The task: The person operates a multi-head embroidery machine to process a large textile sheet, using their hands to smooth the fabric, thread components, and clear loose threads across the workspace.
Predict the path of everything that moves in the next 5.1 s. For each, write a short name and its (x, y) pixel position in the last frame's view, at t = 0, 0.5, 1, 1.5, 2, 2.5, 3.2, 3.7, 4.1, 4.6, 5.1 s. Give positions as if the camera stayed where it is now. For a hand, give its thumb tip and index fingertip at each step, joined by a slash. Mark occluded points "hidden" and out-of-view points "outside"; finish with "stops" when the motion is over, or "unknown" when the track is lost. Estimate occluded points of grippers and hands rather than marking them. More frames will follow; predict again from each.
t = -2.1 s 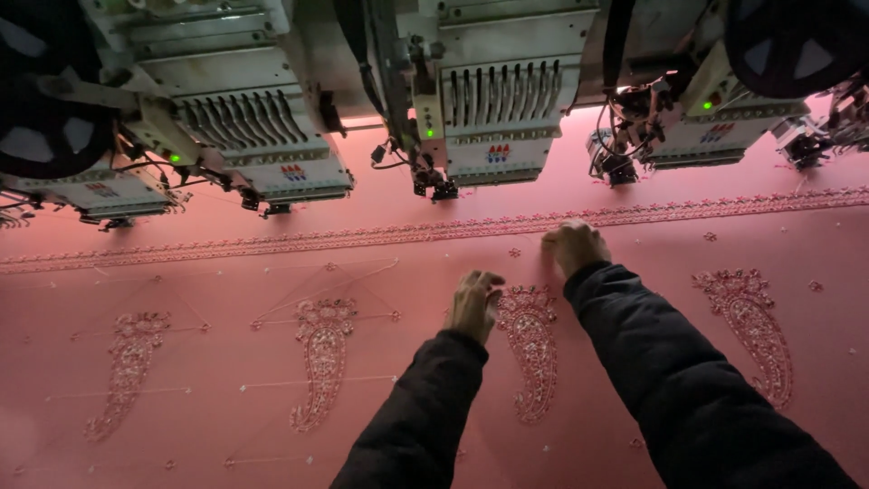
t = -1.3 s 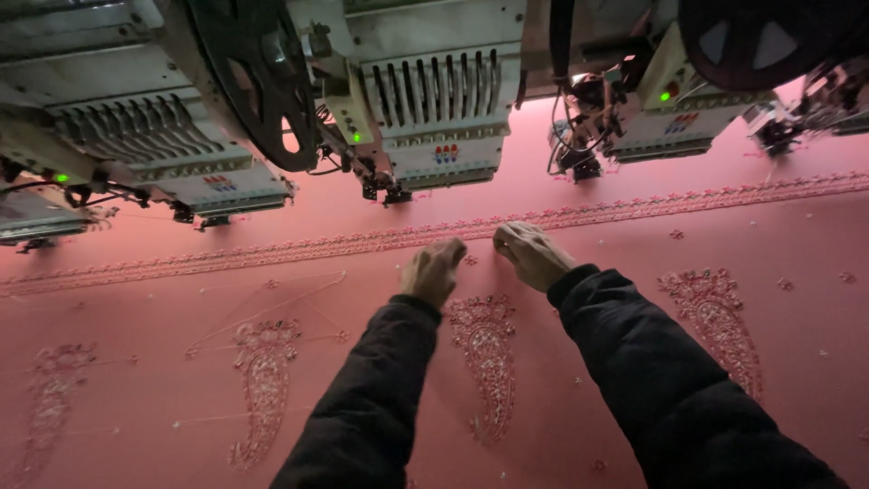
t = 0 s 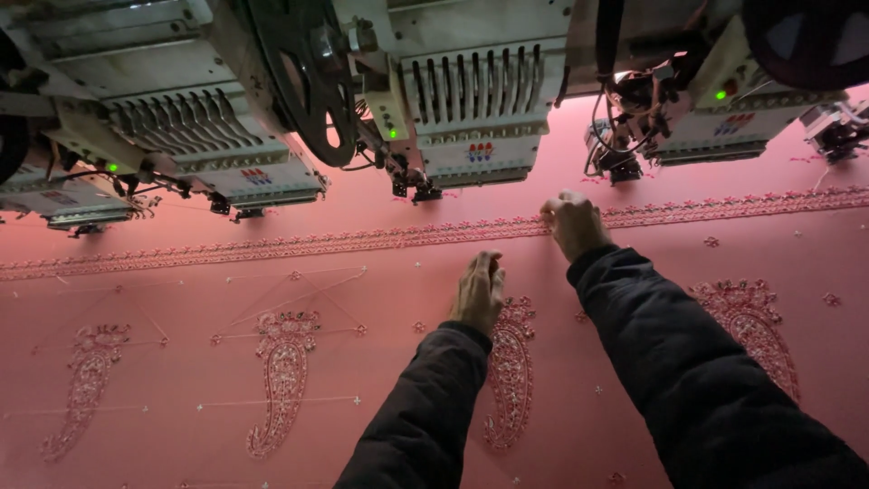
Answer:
small thread snips: (550, 212) (555, 220) (552, 220) (546, 225) (541, 223) (603, 268) (629, 250) (587, 233) (589, 227) (589, 232) (600, 283)
left hand: (501, 269)/(498, 254) (522, 243)/(519, 218) (528, 217)/(522, 220) (535, 228)/(534, 225) (527, 230)/(529, 229) (557, 267)/(554, 267) (566, 232)/(566, 232) (563, 248)/(567, 236) (568, 240)/(575, 236) (568, 244)/(576, 237) (578, 278)/(587, 283)
right hand: (544, 217)/(543, 214) (553, 223)/(553, 223) (543, 221)/(548, 209) (540, 224)/(540, 218) (535, 227)/(535, 225) (591, 268)/(591, 264) (613, 245)/(614, 243) (581, 234)/(582, 230) (585, 227)/(582, 222) (586, 227)/(583, 230) (602, 279)/(594, 278)

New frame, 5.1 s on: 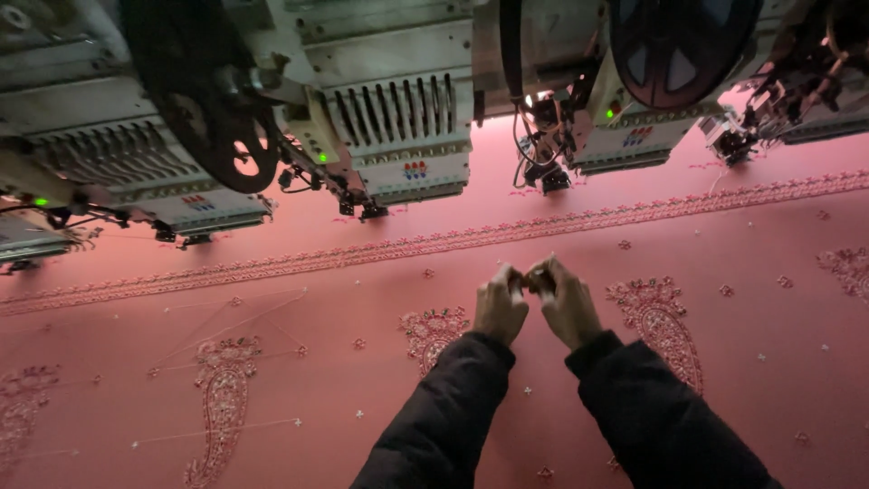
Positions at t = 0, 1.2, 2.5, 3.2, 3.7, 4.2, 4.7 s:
small thread snips: (534, 281) outside outside outside outside hidden hidden
left hand: (516, 279)/(525, 282) outside outside outside outside outside outside
right hand: (535, 278)/(527, 278) outside outside outside outside outside outside

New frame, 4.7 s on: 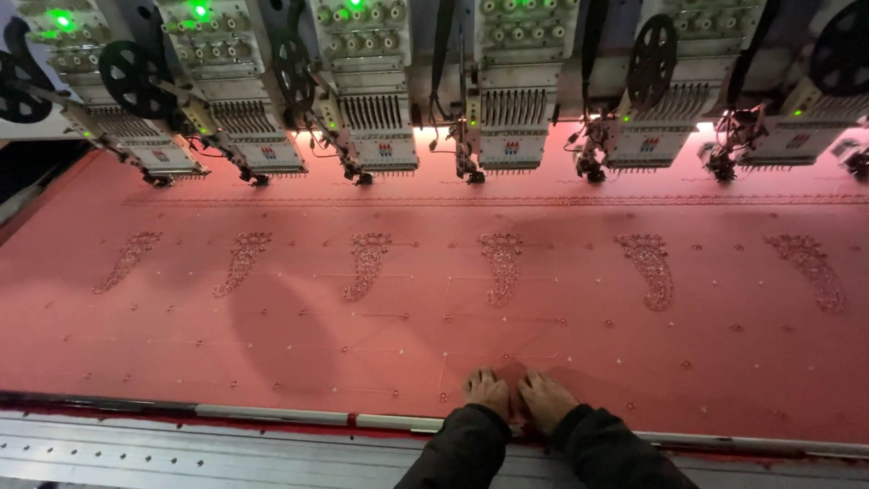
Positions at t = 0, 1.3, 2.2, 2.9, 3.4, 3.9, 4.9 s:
left hand: (514, 408)/(501, 392) (491, 419)/(487, 387) (496, 417)/(484, 408) (499, 417)/(490, 410) (499, 406)/(486, 399) (534, 418)/(523, 401) (536, 419)/(542, 422)
right hand: (520, 405)/(521, 392) (520, 411)/(529, 403) (532, 410)/(530, 402) (515, 411)/(517, 397) (518, 406)/(517, 407) (547, 403)/(531, 393) (567, 406)/(556, 406)

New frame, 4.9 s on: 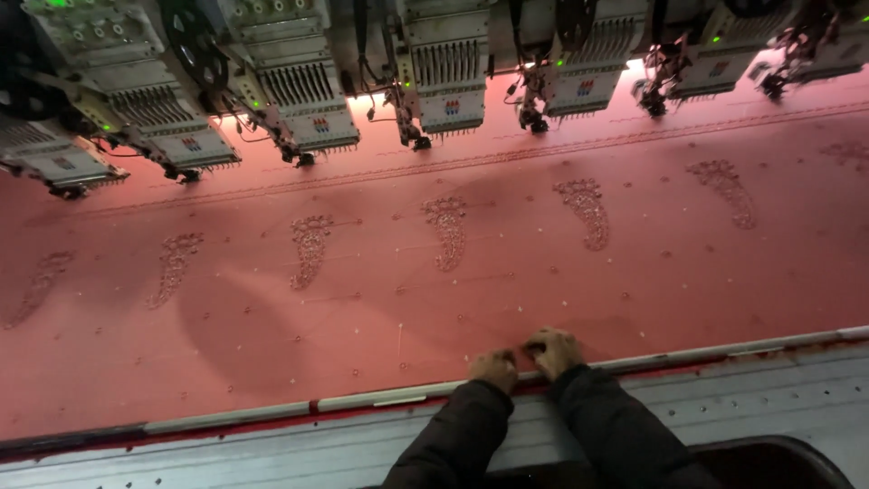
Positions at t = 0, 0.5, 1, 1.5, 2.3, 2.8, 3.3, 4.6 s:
small thread snips: (534, 350) (476, 355) (475, 348) (486, 353) (505, 361) (482, 348) (462, 360) (504, 346)
left hand: (513, 365)/(519, 367) (465, 344)/(474, 342) (455, 336)/(465, 335) (454, 354)/(460, 343) (470, 371)/(454, 352) (461, 363)/(454, 344) (455, 367)/(455, 362) (470, 353)/(467, 340)
right hand: (539, 348)/(529, 349) (473, 360)/(471, 355) (464, 355)/(461, 342) (487, 355)/(483, 344) (509, 365)/(505, 367) (482, 356)/(475, 344) (465, 359)/(456, 350) (499, 342)/(498, 340)

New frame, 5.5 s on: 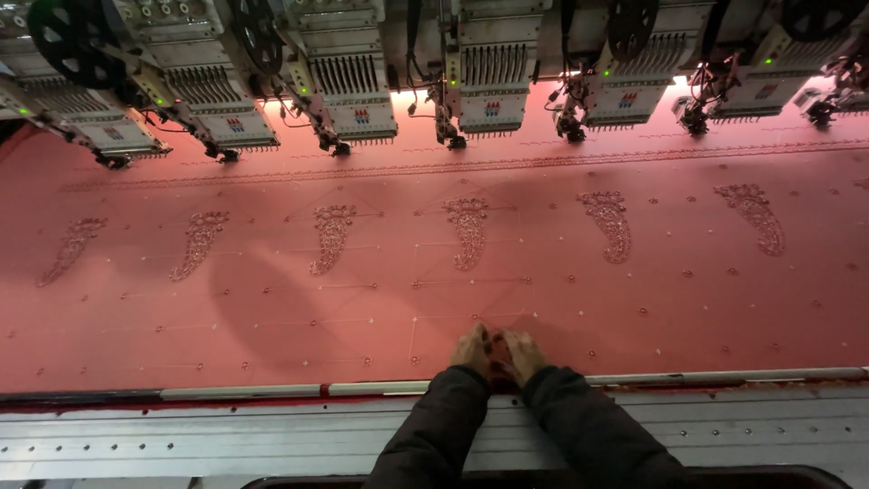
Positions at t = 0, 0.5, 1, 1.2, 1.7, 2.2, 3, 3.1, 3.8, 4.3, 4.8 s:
small thread snips: (501, 346) (498, 350) (512, 345) (514, 343) (499, 340) (484, 341) (486, 332) (488, 336) (482, 332) (447, 328) (435, 324)
left hand: (489, 344)/(487, 339) (494, 355)/(488, 343) (482, 345)/(476, 345) (468, 338)/(462, 338) (421, 332)/(418, 333) (467, 344)/(456, 344) (464, 346)/(470, 349) (466, 354)/(471, 353) (424, 327)/(423, 329) (439, 332)/(438, 335) (415, 328)/(421, 311)
right hand: (498, 363)/(500, 329) (503, 352)/(501, 337) (507, 341)/(509, 340) (508, 340)/(511, 341) (492, 338)/(495, 337) (478, 331)/(474, 337) (491, 319)/(479, 315) (494, 322)/(483, 318) (480, 321)/(469, 325) (441, 319)/(440, 322) (431, 313)/(424, 314)

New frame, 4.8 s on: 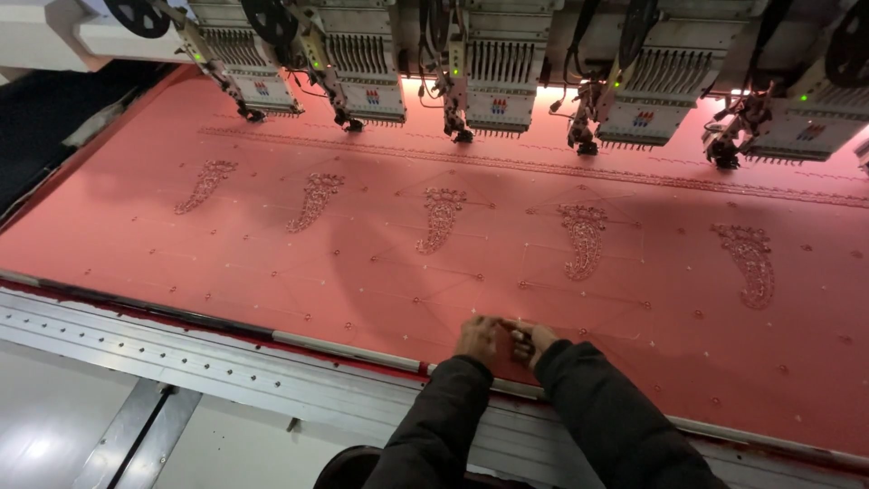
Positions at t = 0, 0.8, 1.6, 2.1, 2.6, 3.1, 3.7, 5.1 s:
small thread snips: (517, 334) (586, 348) (543, 355) (508, 358) (535, 343) (529, 356) (506, 362) (554, 370)
left hand: (493, 332)/(502, 317) (499, 353)/(507, 316) (505, 366)/(507, 358) (491, 339)/(494, 339) (506, 369)/(511, 361) (501, 361)/(503, 355) (499, 362)/(496, 355) (506, 367)/(511, 363)
right hand: (515, 322)/(507, 321) (585, 343)/(580, 337) (530, 363)/(531, 354) (503, 360)/(497, 351) (524, 339)/(528, 343) (520, 361)/(517, 352) (504, 369)/(501, 357) (551, 369)/(550, 373)

